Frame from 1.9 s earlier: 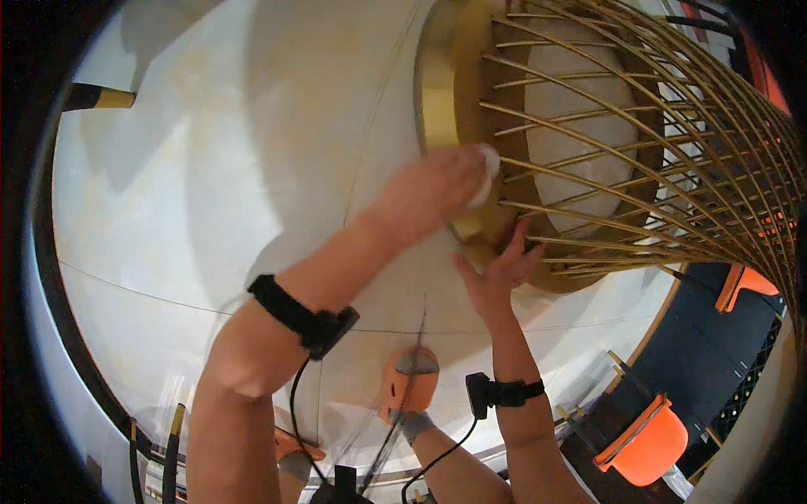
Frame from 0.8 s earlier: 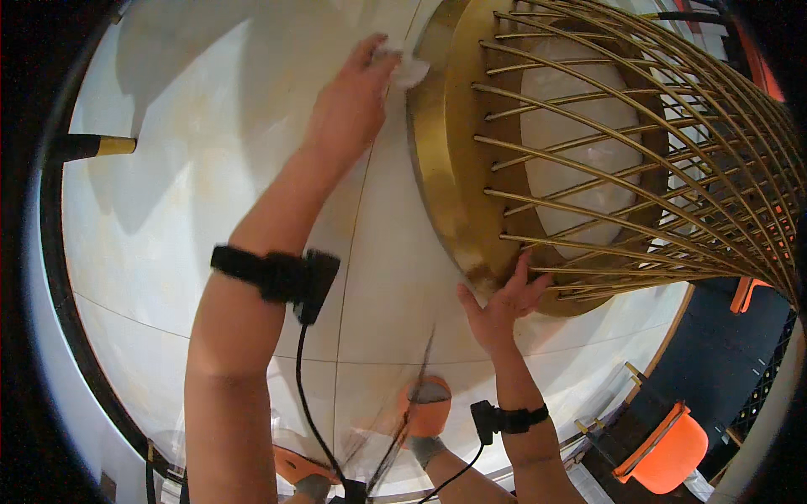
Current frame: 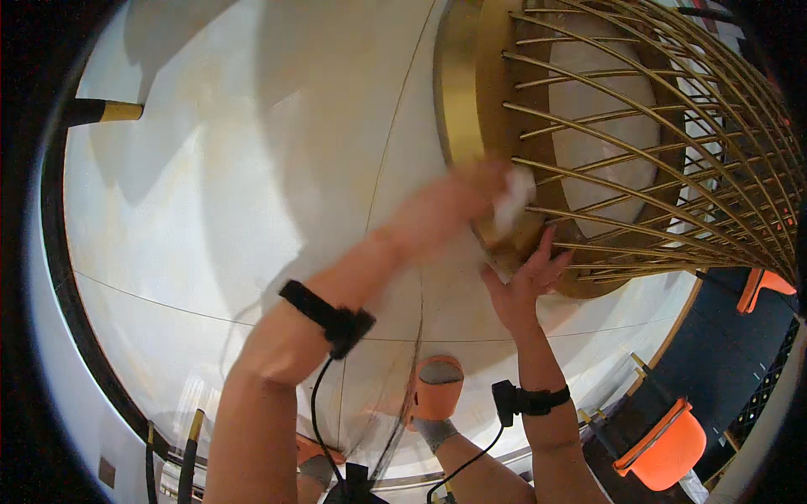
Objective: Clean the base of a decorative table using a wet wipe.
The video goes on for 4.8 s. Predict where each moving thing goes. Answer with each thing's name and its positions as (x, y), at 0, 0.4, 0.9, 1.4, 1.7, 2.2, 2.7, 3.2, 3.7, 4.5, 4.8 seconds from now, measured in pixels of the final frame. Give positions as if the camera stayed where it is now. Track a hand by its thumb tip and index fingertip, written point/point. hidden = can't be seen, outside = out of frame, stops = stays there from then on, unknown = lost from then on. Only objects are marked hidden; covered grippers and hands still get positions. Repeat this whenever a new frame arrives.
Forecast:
white wet wipe: (514, 197) (447, 52) (506, 305) (455, 75) (474, 215) (606, 295) (578, 259) (471, 60) (471, 211) hidden hidden
left hand: (477, 203)/(502, 173) (462, 95)/(466, 70) (510, 321)/(511, 304) (418, 315)/(425, 281) (397, 351)/(402, 322) (403, 368)/(408, 344) (430, 372)/(433, 346) (386, 361)/(384, 335) (373, 384)/(369, 355) unknown
right hand: (483, 262)/(553, 227) (482, 263)/(554, 227) (512, 333)/(520, 298) (480, 99)/(465, 74) (496, 230)/(486, 207) (599, 295)/(602, 290) (568, 256)/(572, 252) (508, 82)/(513, 50) (493, 232)/(484, 202) unknown

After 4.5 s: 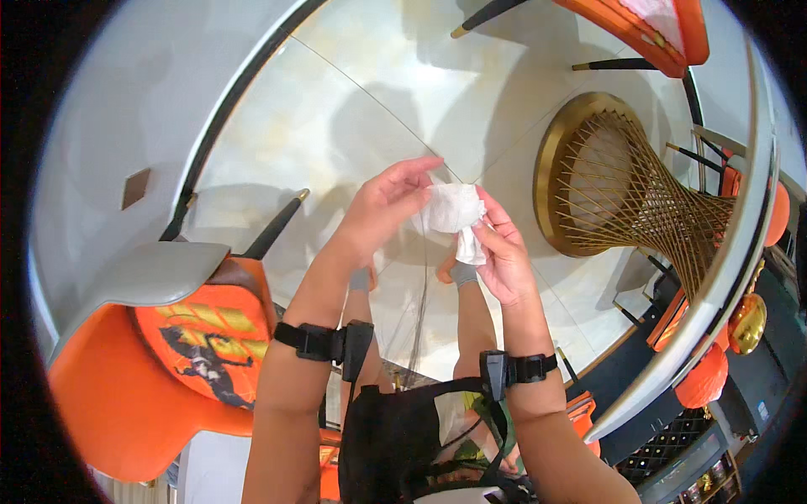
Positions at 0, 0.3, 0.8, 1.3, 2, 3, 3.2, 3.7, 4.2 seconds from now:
white wet wipe: (454, 214) (457, 233) (495, 179) (528, 21) (587, 39) (589, 36) (557, 111) (585, 143) (572, 146)
left hand: (425, 194)/(433, 159) (420, 229)/(438, 191) (480, 197)/(493, 156) (507, 3)/outside unknown
right hand: (476, 218)/(471, 185) (490, 239)/(472, 187) (500, 188)/(498, 138) (529, 27)/(532, 18) (591, 39)/(593, 39) (594, 36)/(595, 37) (563, 108)/(568, 112) (589, 143)/(595, 143) (575, 158)/(576, 140)

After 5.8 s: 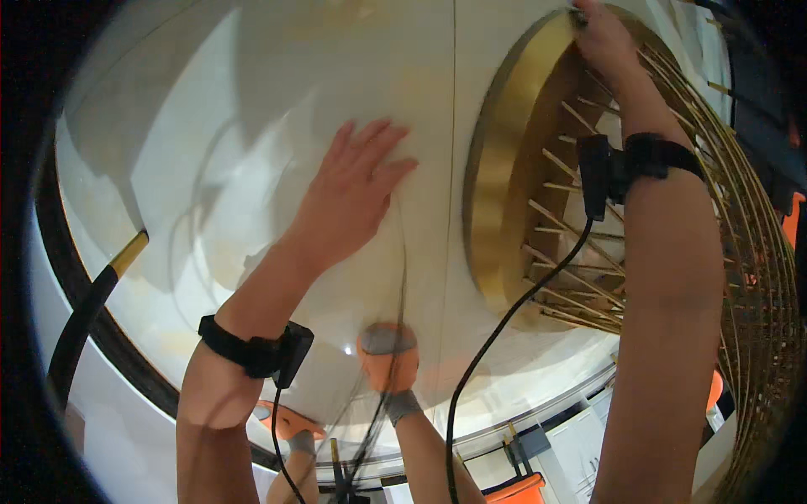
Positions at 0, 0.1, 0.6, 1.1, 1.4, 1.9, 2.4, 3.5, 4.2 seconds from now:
white wet wipe: (577, 15) (571, 67) (509, 274) (574, 53) (525, 197) (553, 248) (546, 235) (537, 223) (543, 184)
right hand: (571, 19)/(570, 10) (542, 33)/(540, 23) (506, 303)/(499, 290) (582, 58)/(590, 57) (527, 222)/(526, 198) (560, 268)/(563, 250) (548, 242)/(552, 237) (519, 243)/(526, 228) (552, 203)/(556, 183)

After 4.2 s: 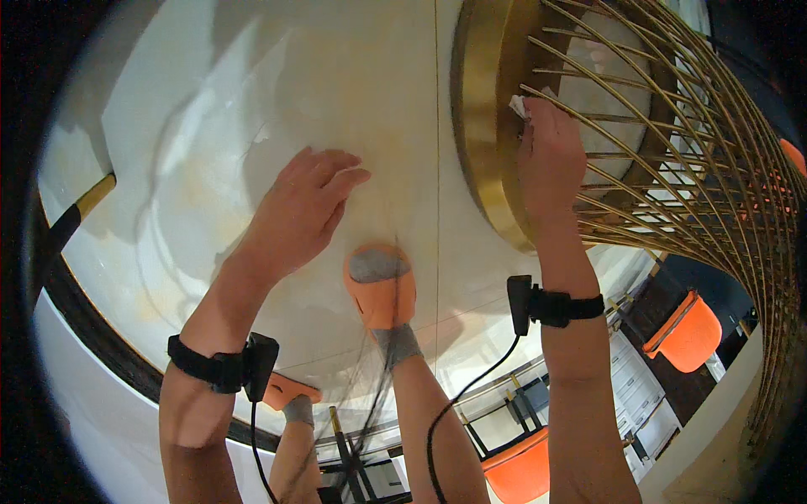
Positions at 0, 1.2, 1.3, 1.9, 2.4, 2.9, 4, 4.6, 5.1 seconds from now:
white wet wipe: (518, 106) (546, 41) (550, 45) (477, 17) outside (332, 114) hidden hidden (329, 327)
left hand: (333, 193)/(360, 171) (340, 183)/(367, 164) (341, 180)/(368, 160) (339, 186)/(366, 168) (304, 222)/(326, 198) (223, 287)/(234, 267) (245, 335)/(249, 320) (232, 324)/(236, 308) (239, 382)/(239, 368)
right hand: (530, 125)/(532, 102) (543, 48)/(537, 36) (558, 46)/(563, 40) (512, 14)/outside outside (354, 149)/(329, 114) (246, 249)/(218, 233) (265, 94)/(266, 55) (331, 326)/(319, 314)

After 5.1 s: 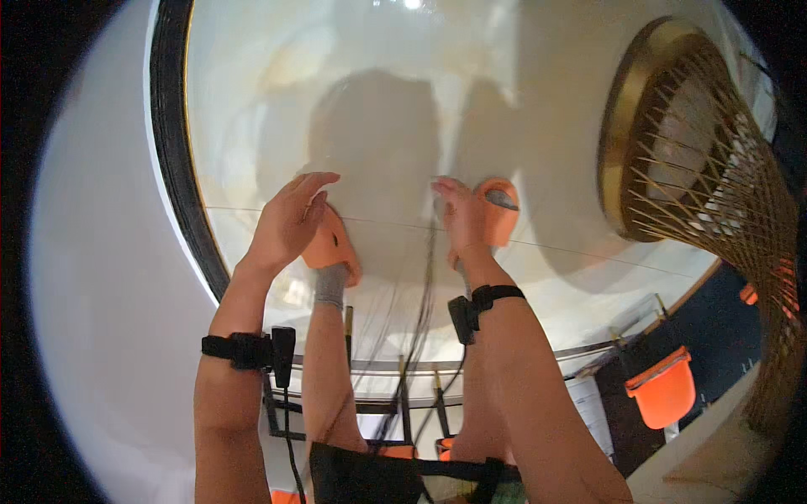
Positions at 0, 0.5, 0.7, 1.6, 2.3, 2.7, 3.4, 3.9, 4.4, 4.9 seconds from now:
white wet wipe: (439, 199) (367, 246) (329, 272) (457, 371) (470, 408) (485, 405) (560, 388) (522, 295) (471, 274) (477, 252)
left hand: (332, 191)/(344, 174) (356, 266)/(334, 200) (322, 287)/(310, 234) (430, 376)/(437, 362) (375, 405)/(378, 391) (459, 423)/(459, 410) (473, 414)/(472, 405) (474, 334)/(468, 324) (458, 304)/(437, 307) (461, 303)/(435, 306)
right hand: (442, 199)/(436, 182) (401, 243)/(392, 207) (358, 282)/(337, 247) (459, 374)/(460, 347) (462, 414)/(461, 391) (488, 399)/(487, 381) (560, 392)/(561, 378) (524, 296)/(522, 287) (480, 272)/(473, 269) (480, 255)/(476, 248)

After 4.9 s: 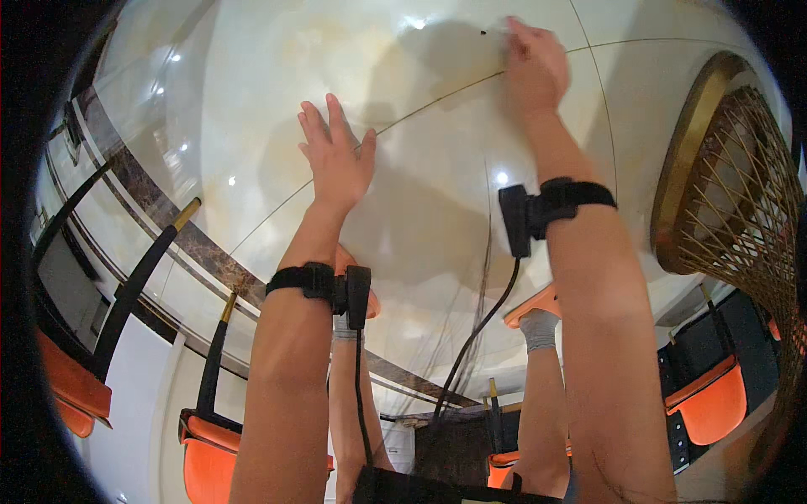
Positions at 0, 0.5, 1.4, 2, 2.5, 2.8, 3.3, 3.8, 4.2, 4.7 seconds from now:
white wet wipe: (507, 35) (486, 43) (475, 113) (488, 188) (521, 156) (501, 223) (640, 188) (614, 236) (656, 169) (656, 171)
left hand: (375, 133)/(334, 95) (382, 131)/(329, 96) (450, 201)/(449, 180) (424, 220)/(420, 201) (437, 230)/(436, 213) (438, 229)/(438, 213) (470, 230)/(474, 213) (456, 228)/(461, 210) (474, 213)/(478, 196) (482, 213)/(487, 192)
right hand: (506, 42)/(509, 29) (495, 48)/(482, 38) (479, 114)/(472, 97) (493, 189)/(490, 175) (532, 159)/(534, 150) (510, 227)/(516, 214) (636, 190)/(641, 190) (601, 238)/(606, 234) (657, 162)/(660, 164) (648, 179)/(655, 168)

